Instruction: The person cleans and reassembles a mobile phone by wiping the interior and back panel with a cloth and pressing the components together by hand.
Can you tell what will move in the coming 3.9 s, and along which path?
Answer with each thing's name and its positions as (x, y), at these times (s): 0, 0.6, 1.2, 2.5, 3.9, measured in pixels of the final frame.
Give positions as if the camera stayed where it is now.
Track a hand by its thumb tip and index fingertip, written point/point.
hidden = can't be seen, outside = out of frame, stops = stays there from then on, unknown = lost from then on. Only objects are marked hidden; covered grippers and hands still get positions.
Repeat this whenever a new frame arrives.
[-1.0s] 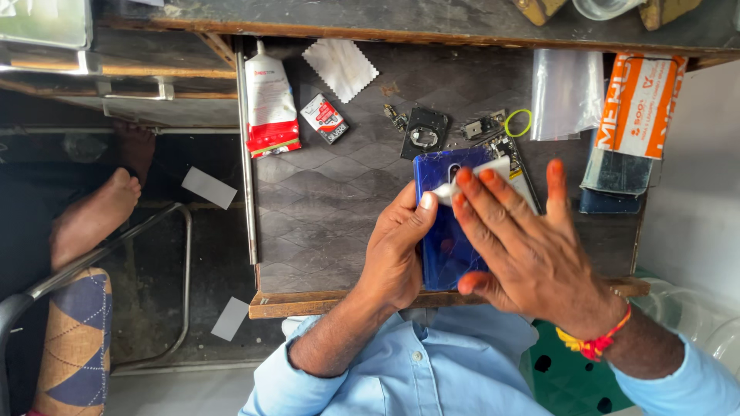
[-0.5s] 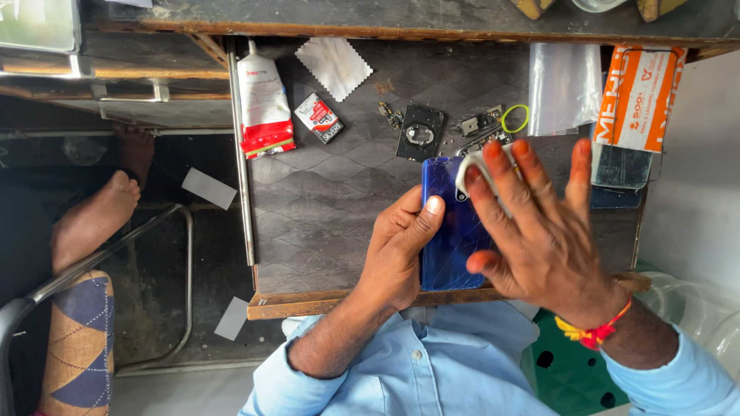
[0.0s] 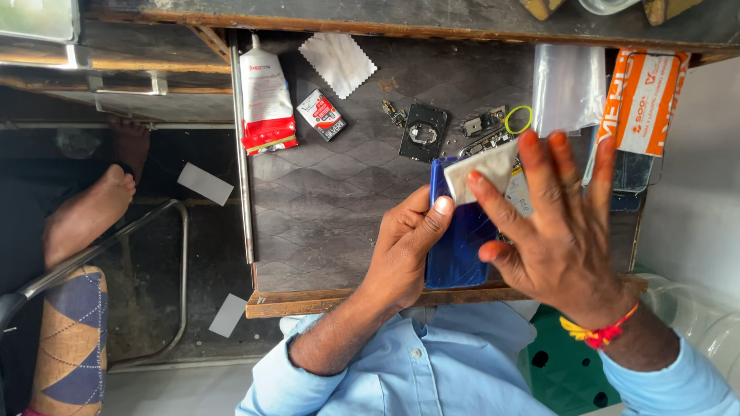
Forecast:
blue phone back panel: (459, 226) (448, 210) (449, 202) (406, 233) (400, 217)
folded white wiping cloth: (483, 171) (450, 236) (457, 250) (449, 247) (465, 277)
left hand: (445, 201)/(472, 187) (427, 190)/(454, 180) (412, 177)/(438, 172) (326, 175)/(429, 158) (309, 164)/(412, 138)
right hand: (477, 259)/(470, 183) (447, 304)/(454, 232) (457, 308)/(463, 252) (469, 236)/(467, 218) (470, 284)/(468, 268)

